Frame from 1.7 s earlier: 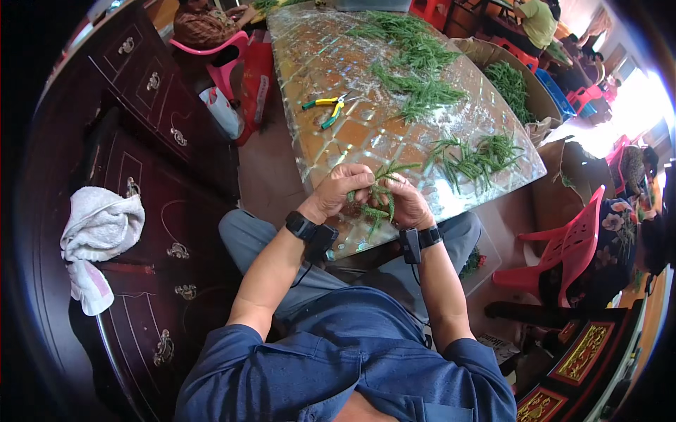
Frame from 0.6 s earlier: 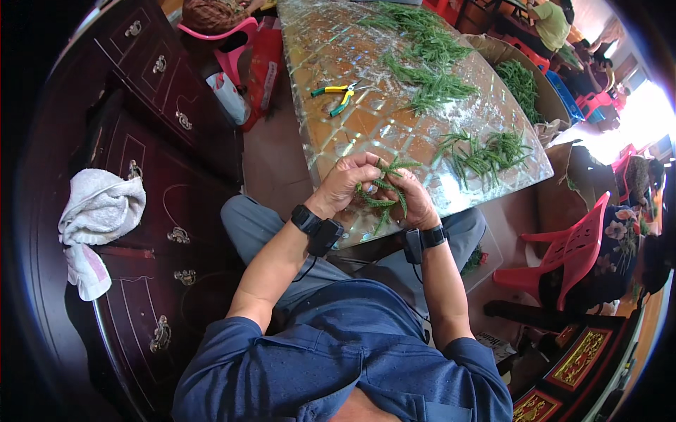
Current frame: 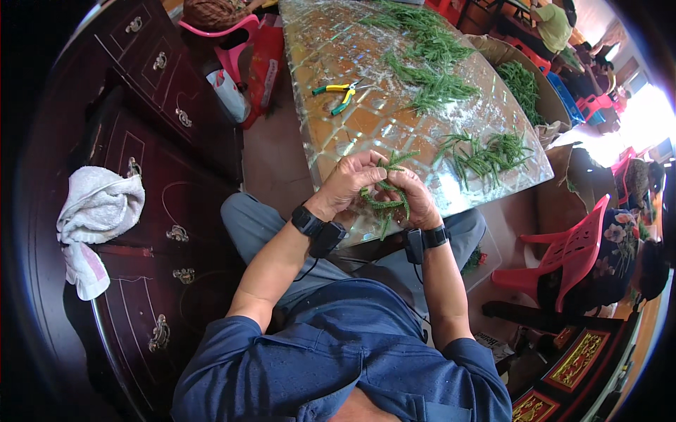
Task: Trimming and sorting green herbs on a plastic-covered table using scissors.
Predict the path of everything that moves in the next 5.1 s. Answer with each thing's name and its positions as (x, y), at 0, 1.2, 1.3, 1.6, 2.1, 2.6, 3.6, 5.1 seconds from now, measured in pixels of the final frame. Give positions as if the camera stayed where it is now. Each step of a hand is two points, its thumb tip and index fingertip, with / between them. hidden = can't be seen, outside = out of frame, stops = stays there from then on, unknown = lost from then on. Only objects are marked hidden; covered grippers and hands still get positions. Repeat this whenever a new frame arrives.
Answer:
left hand: (385, 171)/(388, 165) (380, 167)/(378, 167) (380, 167)/(378, 167) (382, 167)/(379, 169) (382, 171)/(380, 174) (388, 175)/(383, 179) stops
right hand: (391, 174)/(386, 182) (388, 176)/(389, 165) (389, 175)/(389, 164) (391, 175)/(390, 162) (394, 181)/(389, 169) (392, 189)/(383, 184) (391, 176)/(392, 176) (399, 173)/(392, 171)

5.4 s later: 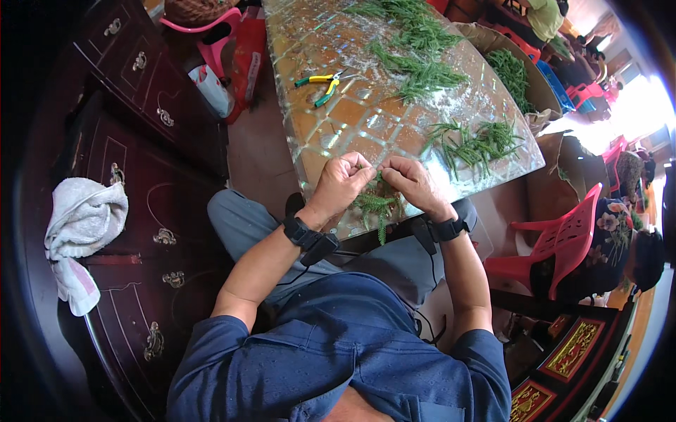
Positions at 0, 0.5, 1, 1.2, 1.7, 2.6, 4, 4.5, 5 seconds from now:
branching bunch of green sprigs: (376, 202) (381, 217) (375, 212) (371, 214) (376, 219) (367, 191) (362, 213) (360, 199) (362, 194)
left hand: (373, 171)/(371, 175) (384, 186)/(383, 189) (373, 181)/(367, 184) (376, 182)/(370, 185) (381, 190)/(377, 188) (366, 163)/(370, 164) (371, 180)/(363, 174) (359, 172)/(352, 171) (364, 171)/(362, 178)
right hand: (384, 173)/(381, 179) (386, 184)/(382, 194) (386, 179)/(379, 187) (383, 180)/(377, 190) (384, 187)/(375, 196) (378, 168)/(379, 166) (377, 176)/(375, 189) (371, 177)/(372, 181) (373, 180)/(376, 179)

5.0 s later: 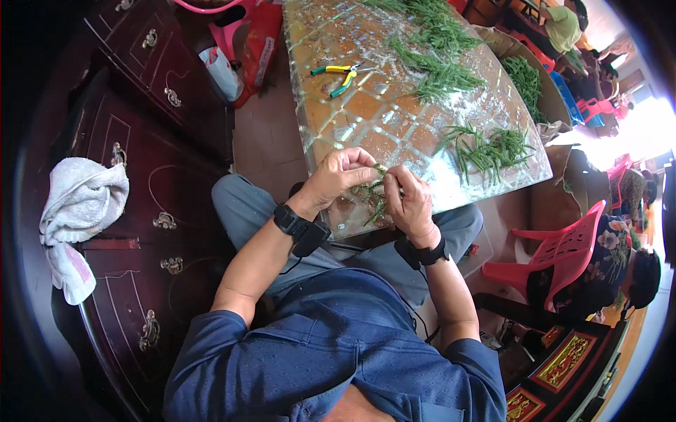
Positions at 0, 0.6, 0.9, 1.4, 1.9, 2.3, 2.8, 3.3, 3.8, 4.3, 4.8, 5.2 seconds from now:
yellow and green handled pliers: (342, 74) (342, 74) (342, 74) (342, 74) (340, 72) (338, 76) (350, 154) (369, 160) (371, 164) (374, 165) (370, 166) (380, 165)
branching bunch of green sprigs: (373, 191) (372, 184) (374, 197) (389, 171) (400, 168) (409, 167) (412, 168) (414, 175) (413, 175) (413, 175) (404, 175) (410, 178)
left hand: (377, 167)/(374, 175) (378, 161)/(384, 160) (375, 157)/(378, 154) (359, 139)/(359, 141) (338, 87)/(327, 59) (336, 91)/(327, 73) (330, 173)/(347, 151) (348, 176)/(363, 157) (351, 180)/(369, 159) (357, 186)/(368, 169) (361, 194)/(361, 183) (365, 188)/(372, 177)
right hand: (385, 177)/(389, 177) (387, 169)/(390, 175) (388, 161)/(382, 176) (402, 158)/(397, 163) (406, 156)/(404, 159) (409, 156)/(406, 158) (411, 160)/(414, 158) (403, 163)/(407, 161) (398, 163)/(406, 162) (401, 166)/(410, 166) (394, 171)/(402, 171) (402, 164)/(409, 165)

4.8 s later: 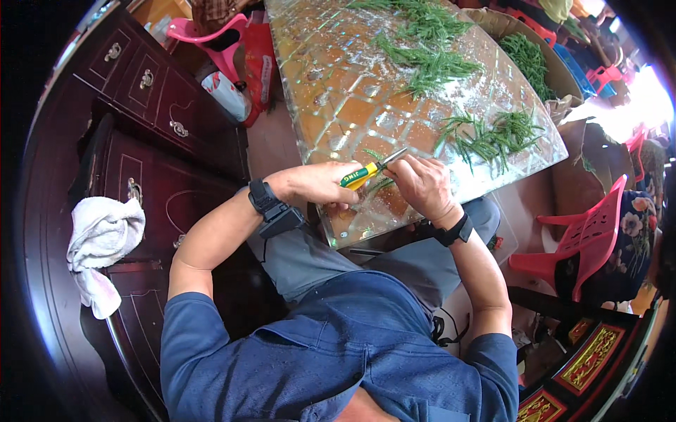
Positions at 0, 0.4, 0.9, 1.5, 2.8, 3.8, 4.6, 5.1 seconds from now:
yellow and green handled pliers: (367, 172) (377, 169) (400, 157) (390, 148) (372, 141) (388, 150) (389, 162) (382, 155)
branching bunch of green sprigs: (381, 180) (387, 179) (387, 175) (412, 167) (379, 171) stops
green needle-leaf sprig: hidden hidden hidden hidden (463, 125) (446, 134) (440, 142) (427, 147)
left hand: (359, 200)/(361, 190) (365, 193)/(372, 181) (388, 176)/(390, 166) (392, 163)/(398, 165) (376, 152)/(393, 152) (390, 177)/(385, 157) (392, 184)/(395, 175) (387, 177)/(390, 173)
right hand: (390, 174)/(398, 173) (398, 165)/(406, 165) (418, 152)/(426, 150) (446, 147)/(440, 149) (457, 133)/(464, 132) (449, 147)/(443, 138) (430, 139)/(435, 127) (431, 138)/(428, 134)

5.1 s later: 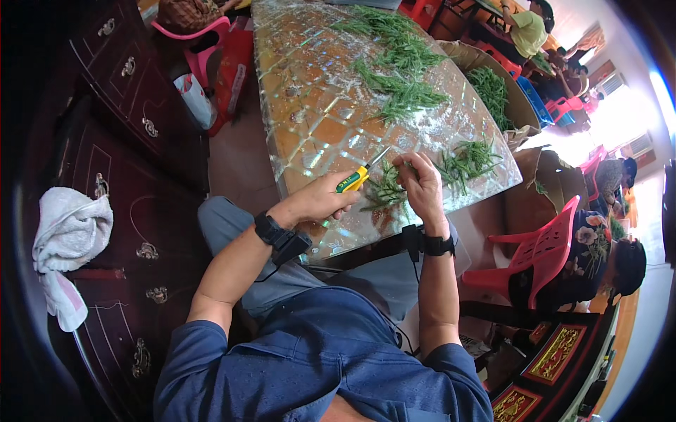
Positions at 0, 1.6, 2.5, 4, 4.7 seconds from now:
green needle-leaf sprig: (397, 171) (388, 172) (382, 173) (381, 171) (382, 178)
left hand: (360, 197)/(361, 193) (354, 187)/(353, 175) (350, 196)/(351, 178) (350, 195)/(353, 176) (347, 199)/(350, 183)
right hand: (403, 163)/(400, 159) (379, 168)/(379, 173) (374, 171)/(378, 173) (373, 169)/(375, 176) (370, 179)/(372, 185)

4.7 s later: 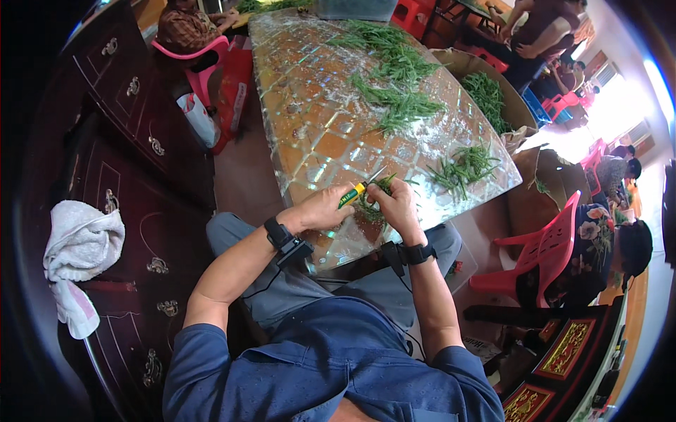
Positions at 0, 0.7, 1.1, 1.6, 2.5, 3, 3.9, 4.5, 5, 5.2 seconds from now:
green needle-leaf sprig: (383, 187) (393, 190) (395, 189) (394, 188) (403, 188) (403, 188) hidden hidden hidden hidden
green needle-leaf sprig: hidden hidden hidden hidden hidden (447, 158) (407, 179) (405, 185) stops
left hand: (350, 210)/(353, 193) (366, 213)/(365, 199) (366, 212)/(365, 206) (365, 210)/(365, 206) (347, 190)/(361, 193) (346, 191)/(361, 190) (353, 207)/(359, 181) (348, 207)/(358, 183) (350, 204)/(356, 179) (349, 208)/(356, 185)
right hand: (372, 189)/(373, 194) (383, 189)/(385, 200) (384, 189)/(386, 200) (384, 188)/(384, 198) (436, 168)/(448, 164) (442, 166)/(449, 166) (417, 173)/(417, 169) (416, 174)/(410, 177) (413, 173)/(406, 190) (407, 178)/(405, 192)

